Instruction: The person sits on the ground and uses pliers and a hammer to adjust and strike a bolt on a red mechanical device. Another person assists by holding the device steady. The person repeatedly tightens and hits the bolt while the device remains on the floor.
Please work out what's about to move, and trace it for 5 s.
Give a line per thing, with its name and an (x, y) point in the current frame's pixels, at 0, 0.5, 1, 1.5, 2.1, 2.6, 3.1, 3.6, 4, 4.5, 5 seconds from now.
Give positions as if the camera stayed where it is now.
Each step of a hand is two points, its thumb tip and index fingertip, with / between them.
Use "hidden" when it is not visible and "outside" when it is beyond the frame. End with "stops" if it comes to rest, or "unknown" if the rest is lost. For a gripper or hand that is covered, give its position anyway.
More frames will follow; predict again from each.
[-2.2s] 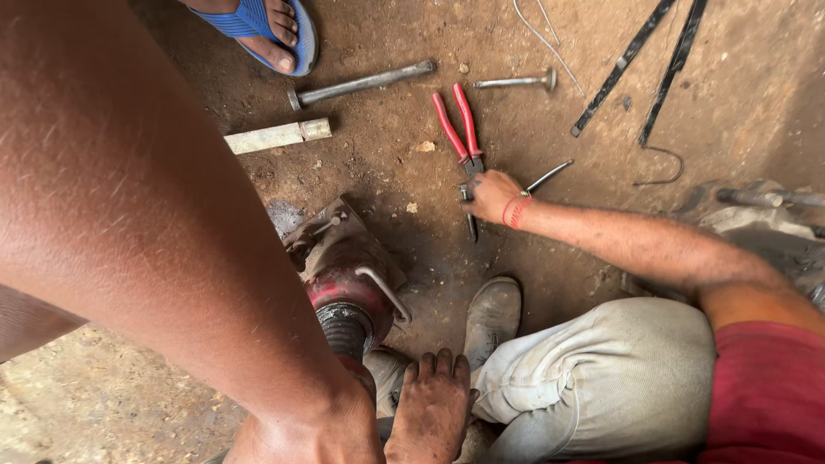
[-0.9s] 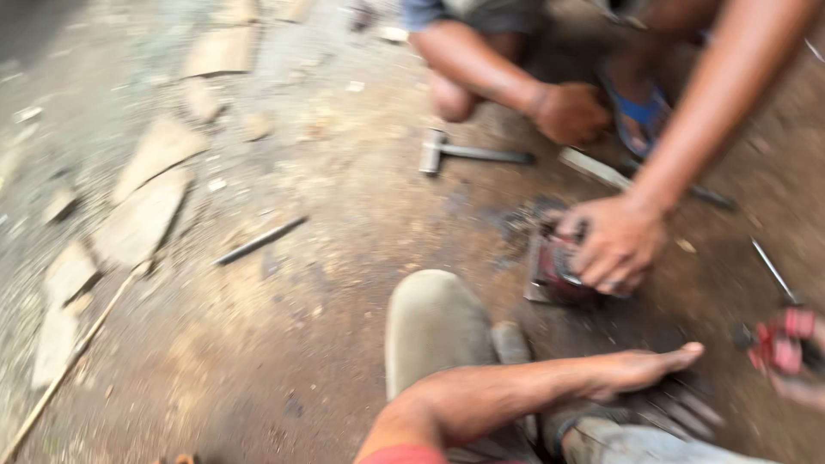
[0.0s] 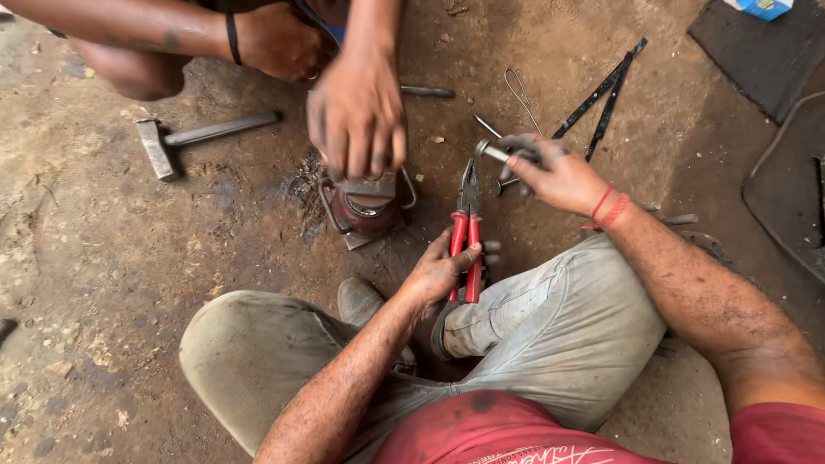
red-handled pliers: (467, 226) (466, 230) (463, 226) (479, 216) (472, 209) (474, 207) (475, 213) (486, 197) (458, 218) (463, 236) (470, 219)
steel bolt with nut: (505, 156) (496, 156) (480, 171) (487, 166) (492, 161) (502, 158) (494, 166) (498, 152) (482, 174) (501, 180) (498, 190)
left hand: (478, 245)/(476, 223) (478, 254)/(469, 229) (468, 261)/(458, 233) (482, 257)/(475, 219) (482, 248)/(468, 204) (482, 246)/(464, 203) (482, 244)/(468, 204) (496, 231)/(476, 214) (482, 255)/(469, 258) (481, 267)/(478, 266) (470, 255)/(455, 245)
right hand: (507, 160)/(498, 147) (500, 164)/(499, 152) (491, 176)/(485, 166) (499, 171)/(495, 161) (505, 165)/(500, 156) (511, 165)/(506, 150) (507, 173)/(504, 142) (510, 157)/(506, 139) (520, 148)/(520, 137) (549, 125)/(539, 123) (563, 110)/(558, 108)

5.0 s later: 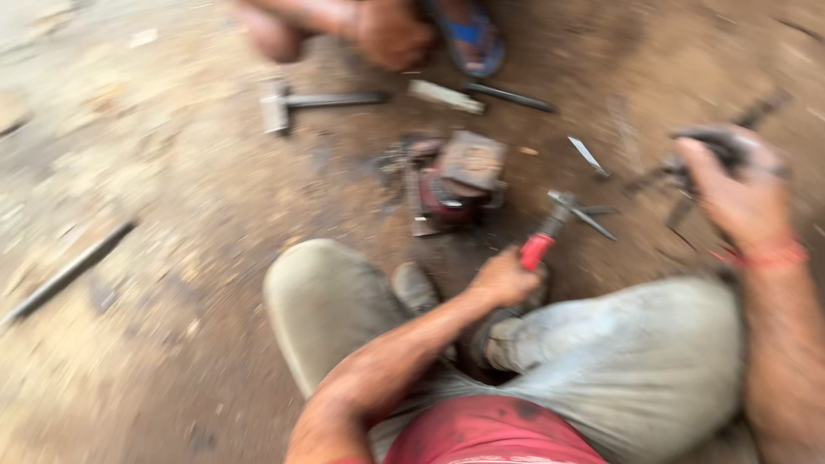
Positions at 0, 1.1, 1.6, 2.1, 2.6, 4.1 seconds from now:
red-handled pliers: (543, 237) (558, 217) (553, 231) (516, 243) (527, 262) (507, 241)
steel bolt with nut: (583, 215) (575, 170) (576, 170) (523, 189) (533, 214) (488, 207)
left hand: (536, 273)/(521, 260) (557, 263)/(528, 232) (556, 270)/(561, 275) (528, 271)/(528, 271) (526, 266)/(530, 270) (528, 265)/(516, 265)
right hand: (685, 146)/(679, 143) (554, 210)/(545, 216) (564, 191)/(532, 220) (574, 243)/(605, 233) (591, 276)/(607, 230) (584, 230)/(598, 209)

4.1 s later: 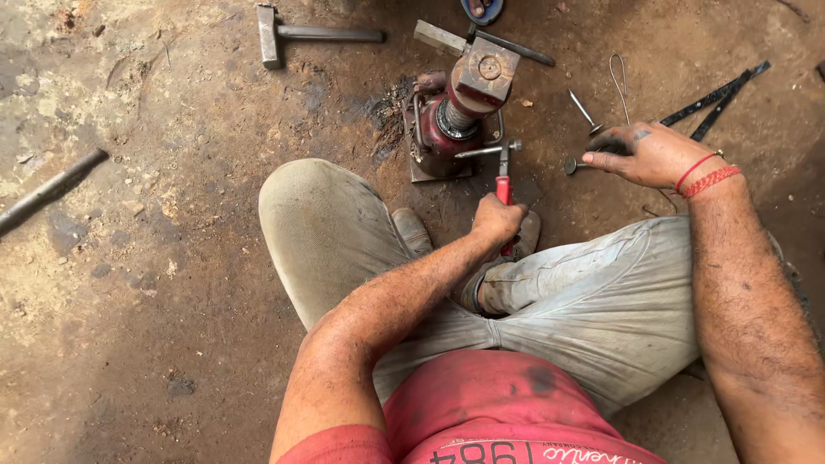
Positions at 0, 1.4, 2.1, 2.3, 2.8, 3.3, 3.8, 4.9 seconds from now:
red-handled pliers: (504, 186) (525, 168) (525, 169) (523, 168) (526, 167) (536, 173) (546, 192) (546, 220)
steel bolt with nut: (487, 150) (520, 125) (522, 126) (522, 126) (521, 126) (527, 132) hidden (529, 169)
left hand: (525, 208)/(512, 210) (539, 195)/(526, 191) (539, 198)/(525, 193) (535, 198)/(521, 192) (538, 195)/(523, 192) (546, 198)/(529, 195) (550, 216)/(540, 213) (560, 238)/(546, 233)
right hand: (587, 162)/(598, 147) (583, 164)/(592, 152) (580, 166)/(591, 154) (580, 167)/(590, 155) (575, 163)/(575, 152) (537, 128)/(532, 112) (457, 112)/(454, 97) (529, 192)/(535, 181)

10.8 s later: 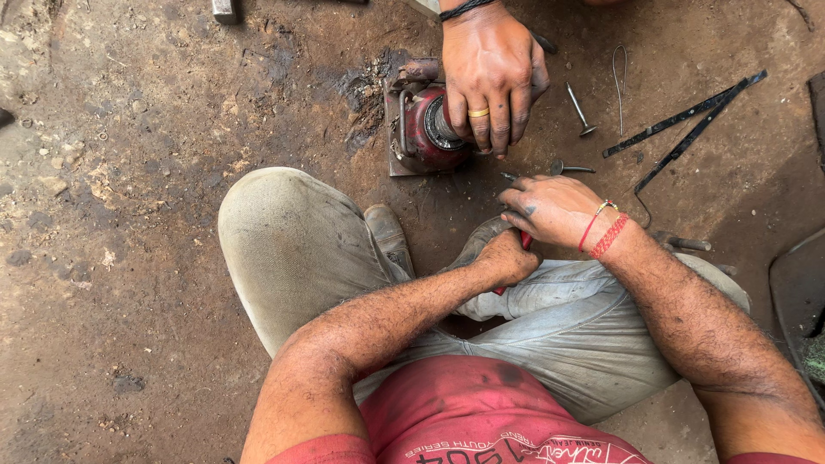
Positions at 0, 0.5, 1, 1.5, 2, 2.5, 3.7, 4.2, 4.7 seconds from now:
red-handled pliers: (526, 240) (498, 289) (551, 203) (530, 205) (534, 203) (534, 203) (530, 204) (543, 202) (549, 201)
steel bolt with nut: (511, 178) (514, 182) (540, 195) (521, 193) (522, 191) (523, 189) (521, 189) (530, 191) (540, 194)
left hand: (537, 262)/(521, 244) (535, 258)/(527, 253) (529, 256)/(526, 254) (504, 265)/(503, 266) (509, 258)/(510, 256) (509, 256)/(508, 259) (512, 254)/(511, 249) (520, 258)/(515, 268) (531, 256)/(525, 264)
right hand: (506, 221)/(510, 207) (493, 229)/(493, 213) (472, 228)/(458, 192) (462, 232)/(465, 219) (461, 231)/(463, 217) (461, 229)/(462, 217) (461, 229)/(465, 217) (465, 231)/(469, 219) (473, 222)/(464, 196)

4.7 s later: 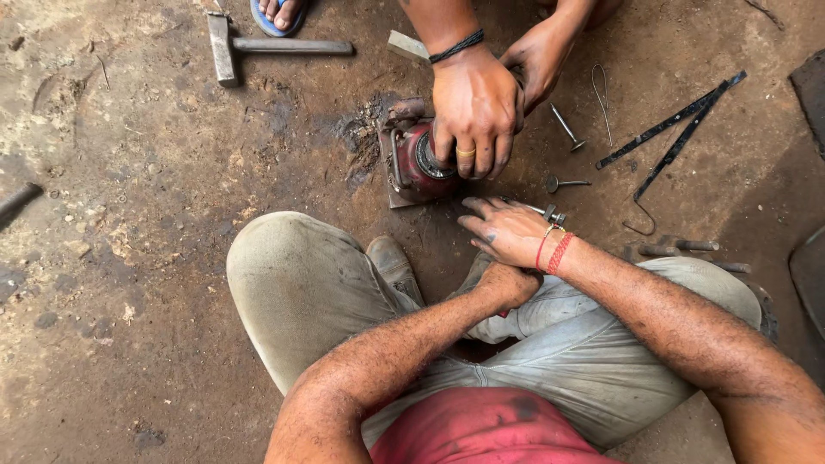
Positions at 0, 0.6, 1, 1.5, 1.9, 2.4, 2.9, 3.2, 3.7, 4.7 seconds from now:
red-handled pliers: (548, 218) (531, 225) (531, 226) (528, 224) (490, 248) (484, 254) (479, 260) (476, 263) (485, 249) (502, 243)
steel bolt with nut: (538, 211) (525, 217) (521, 216) (516, 213) (511, 221) hidden hidden hidden hidden (513, 209)
left hand: (537, 273)/(533, 282) (517, 280)/(508, 287) (518, 278)/(512, 281) (517, 277)/(505, 276) (497, 276)/(478, 258) (478, 273)/(462, 259) (490, 283)/(471, 270) (483, 282)/(468, 268) (484, 275)/(469, 259) (495, 271)/(486, 260)
right hand: (475, 245)/(464, 221) (449, 232)/(453, 214) (453, 242)/(459, 229) (452, 239)/(458, 230) (461, 181)/(460, 172) (494, 153)/(463, 161) (518, 153)/(481, 165) (541, 146)/(497, 150) (559, 125)/(540, 133) (598, 165)/(612, 153)

